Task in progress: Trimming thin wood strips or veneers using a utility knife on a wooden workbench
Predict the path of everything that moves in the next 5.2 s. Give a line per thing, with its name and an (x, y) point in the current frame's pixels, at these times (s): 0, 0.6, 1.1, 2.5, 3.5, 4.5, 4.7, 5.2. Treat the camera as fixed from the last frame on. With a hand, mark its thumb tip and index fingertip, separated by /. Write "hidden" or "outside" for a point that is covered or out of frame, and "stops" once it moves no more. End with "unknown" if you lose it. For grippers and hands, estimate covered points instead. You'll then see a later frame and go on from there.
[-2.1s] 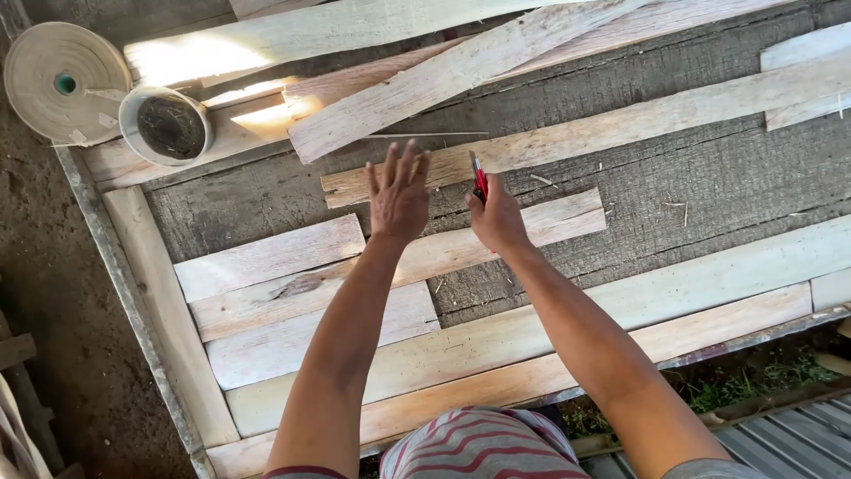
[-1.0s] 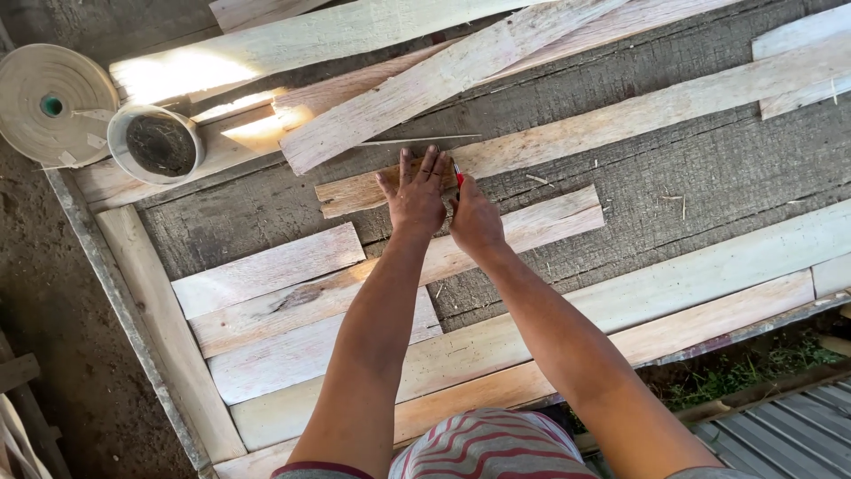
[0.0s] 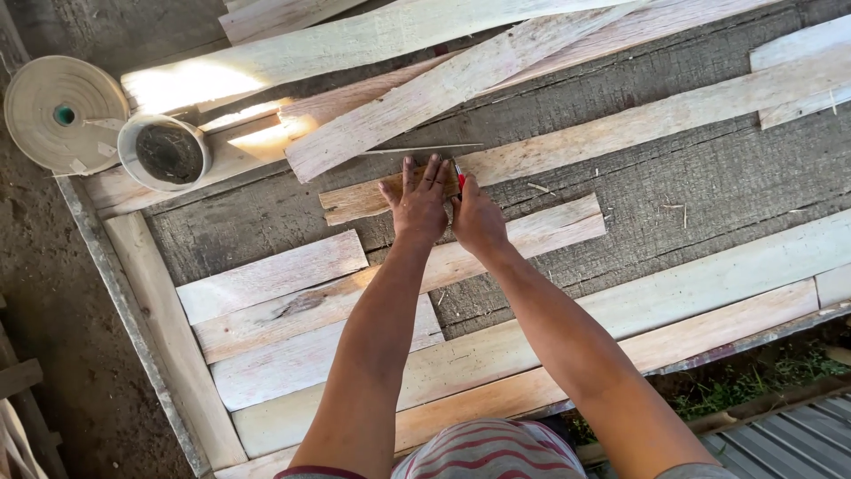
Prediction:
red utility knife: (461, 180) (462, 194) (476, 229) (459, 191) (458, 192) (461, 199) (463, 203) (463, 206)
left hand: (443, 200)/(447, 164) (443, 199)/(447, 164) (441, 198)/(446, 164) (440, 201)/(448, 164) (439, 205)/(449, 170) (448, 192)/(466, 168) stops
right hand: (451, 198)/(467, 177) (452, 216)/(466, 198) (465, 251)/(478, 227) (455, 218)/(464, 182) (458, 221)/(467, 187) (457, 229)/(468, 195) (457, 230)/(469, 198) (459, 234)/(470, 203)

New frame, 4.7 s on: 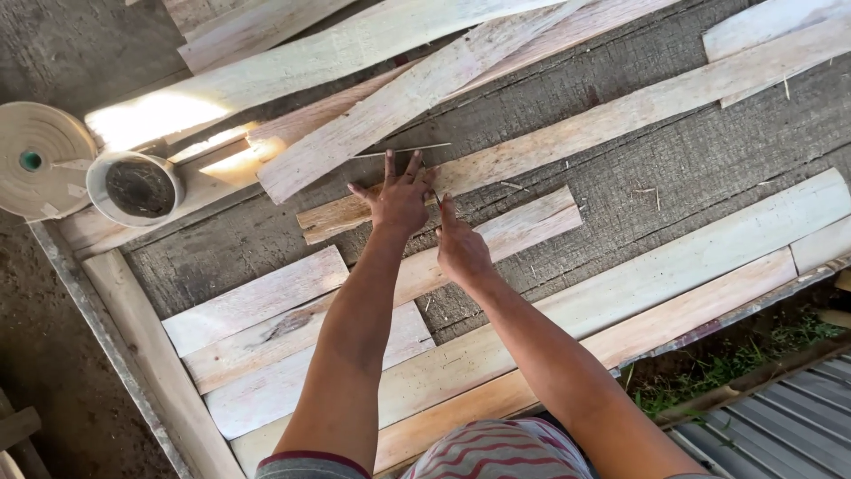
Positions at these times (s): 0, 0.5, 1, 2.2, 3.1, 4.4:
red utility knife: (440, 206) (440, 209) (441, 205) (461, 240) (406, 189) (496, 160)
long tan veneer strip: (628, 113) (628, 113) (628, 113) (628, 113) (628, 113) (591, 105)
short tan veneer piece: hidden hidden hidden (361, 207) (321, 203) (132, 37)
left hand: (425, 196)/(440, 172) (424, 199)/(441, 173) (421, 195)/(437, 171) (425, 206)/(421, 165) (358, 214)/(368, 183) (399, 204)/(391, 165)
right hand: (436, 233)/(445, 201) (439, 237)/(447, 206) (436, 230)/(443, 200) (446, 257)/(457, 228) (377, 196)/(391, 180) (473, 148)/(490, 146)

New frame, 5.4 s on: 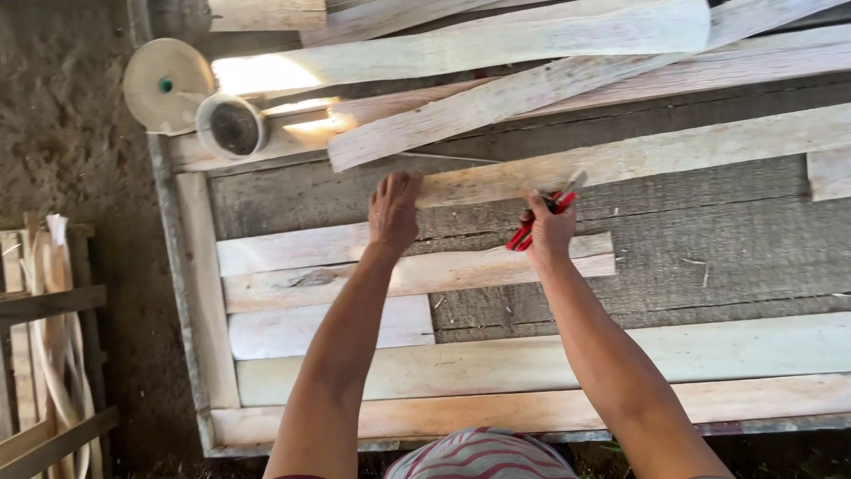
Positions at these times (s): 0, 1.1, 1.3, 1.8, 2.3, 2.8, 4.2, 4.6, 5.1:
red utility knife: (549, 213) (371, 209) (369, 211) (371, 207) (374, 207) (376, 205) (391, 116) (466, 158) (484, 149)
long tan veneer strip: (638, 156) (343, 203) (347, 207) (352, 200) (366, 197) (389, 193) (244, 226) stops
white plastic cup with sponge: (231, 126) (231, 126) (231, 126) (231, 126) (231, 126) (231, 126) (266, 55) (264, 39) (264, 39)
long whitish veneer strip: (578, 76) (578, 76) (578, 76) (578, 76) (578, 76) (578, 76) (578, 76) (589, 84) (565, 49)
left hand: (413, 215)/(420, 181) (259, 240)/(256, 208) (258, 240)/(251, 212) (281, 245)/(268, 212) (278, 244)/(267, 212) (281, 244)/(268, 211) (275, 84)/(279, 100) (363, 169)/(362, 132) (361, 133)/(358, 124)
right hand: (531, 190)/(547, 196) (372, 226)/(359, 195) (370, 228)/(356, 197) (371, 225)/(359, 193) (372, 224)/(364, 193) (372, 225)/(365, 190) (368, 107)/(383, 95) (451, 131)/(466, 137) (474, 119)/(489, 126)

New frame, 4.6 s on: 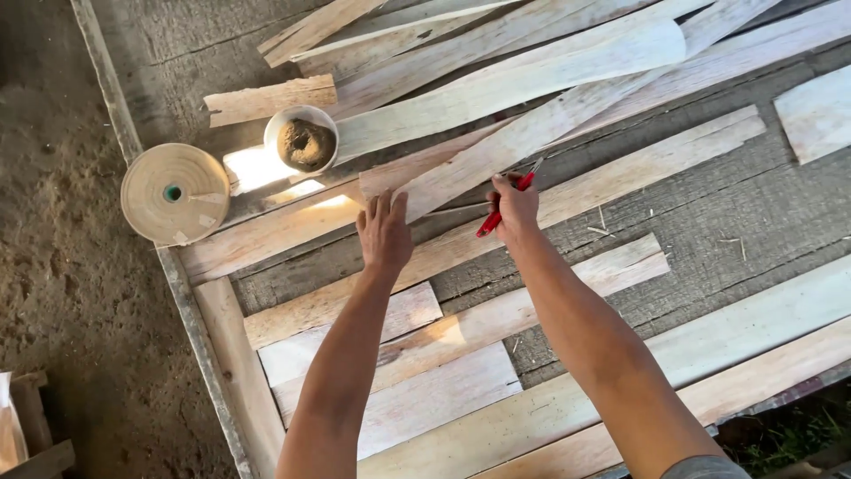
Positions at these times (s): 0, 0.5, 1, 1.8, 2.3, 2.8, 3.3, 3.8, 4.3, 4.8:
red utility knife: (512, 196) (532, 183) (527, 189) (489, 286) (534, 197) (546, 161) (541, 128) (506, 200) (497, 202) (511, 173)
long whitish veneer strip: (578, 106) (559, 80) (575, 90) (593, 194) (609, 185) (606, 187) (606, 187) (594, 191) (594, 191) (594, 171)
long pinkish veneer strip: (672, 85) (672, 85) (672, 85) (672, 85) (672, 85) (595, 100) (555, 58) (545, 67) stops
thin wood sliver: (459, 209) (459, 209) (459, 209) (459, 209) (459, 209) (459, 209) (459, 209) (459, 209) (459, 206) (445, 134)
left hand: (407, 230)/(402, 194) (405, 196)/(399, 188) (412, 212)/(411, 204) (371, 260)/(366, 251) (415, 235)/(403, 186) (404, 208)/(399, 194) (400, 165)/(390, 144) (456, 267)/(441, 228) (459, 271)/(443, 230) (446, 252)/(433, 208)
right hand: (492, 174)/(507, 176) (517, 158)/(531, 161) (515, 162)/(525, 168) (472, 257)/(480, 264) (522, 167)/(530, 173) (532, 136)/(542, 141) (514, 120)/(523, 109) (499, 201)/(503, 196) (497, 205)/(498, 196) (497, 190)/(491, 149)

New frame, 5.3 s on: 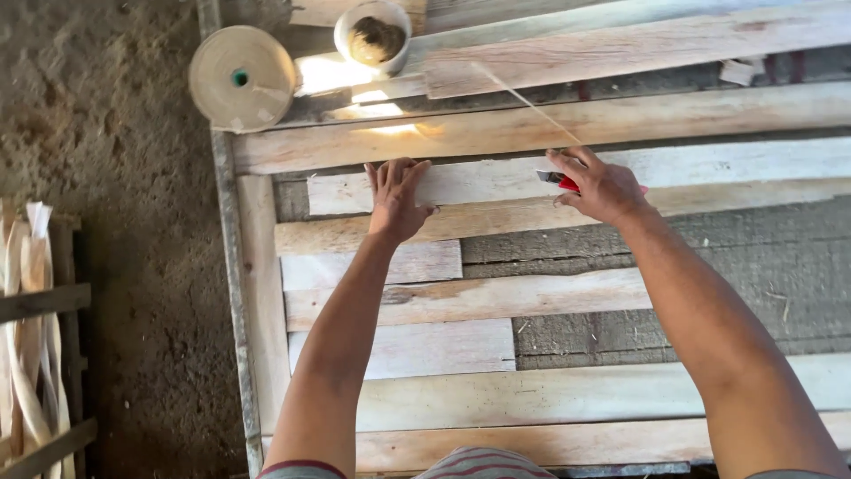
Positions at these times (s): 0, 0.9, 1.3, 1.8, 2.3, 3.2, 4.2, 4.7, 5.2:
red utility knife: (568, 182) (527, 186) (574, 191) (673, 244) (720, 254) (656, 35) outside outside outside
long whitish veneer strip: (632, 168) (600, 170) (686, 171) (775, 237) (787, 249) (728, 249) stops
left hand: (432, 213)/(427, 165) (395, 212)/(386, 172) (418, 218)/(418, 174) (506, 254)/(516, 214) (566, 274)/(569, 239) (591, 80)/(569, 10) (572, 104)/(563, 38) (579, 102)/(567, 37) (579, 102)/(563, 34)
right hand: (558, 205)/(547, 154) (517, 201)/(512, 160) (561, 203)/(557, 166) (662, 255)/(659, 221) (705, 265)/(708, 225) (654, 44)/outside (613, 3)/outside outside outside

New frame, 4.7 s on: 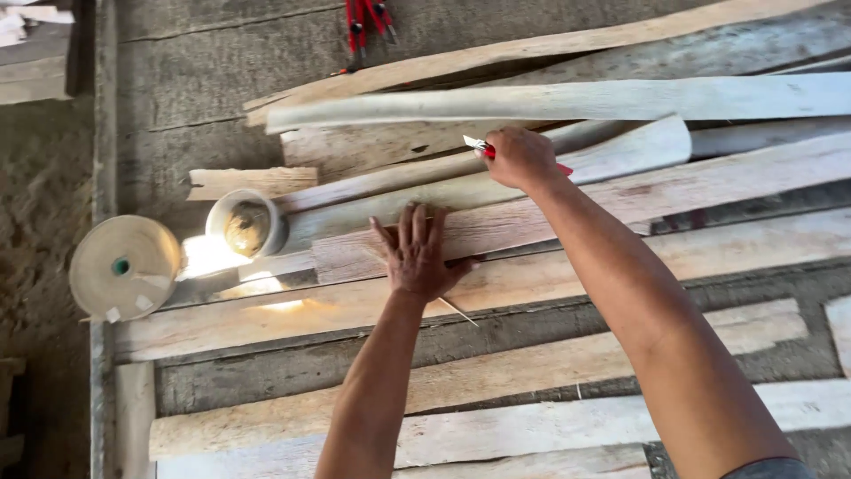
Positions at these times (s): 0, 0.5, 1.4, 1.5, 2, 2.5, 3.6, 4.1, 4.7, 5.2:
red utility knife: (492, 152) (467, 117) (498, 61) (492, 71) (480, 193) (546, 301) (518, 462) outside outside outside
wide speckled veneer sheet: (598, 71) (540, 106) (583, 61) (572, 90) (519, 218) (476, 281) outside outside outside outside
narrow curved white veneer strip: (572, 100) (541, 77) (580, 27) (585, 44) (574, 143) (546, 127) (546, 127) hidden hidden hidden
left hand: (470, 267)/(443, 210) (470, 268)/(441, 206) (468, 268)/(436, 212) (469, 265)/(437, 210) (391, 293)/(404, 287) (277, 412)/(309, 391) outside outside outside outside
right hand: (483, 155)/(493, 154) (455, 136)/(458, 98) (494, 63)/(483, 46) (492, 76)/(482, 63) (478, 202)/(478, 195) (560, 228)/(597, 240) (508, 422)/(559, 424) outside outside outside

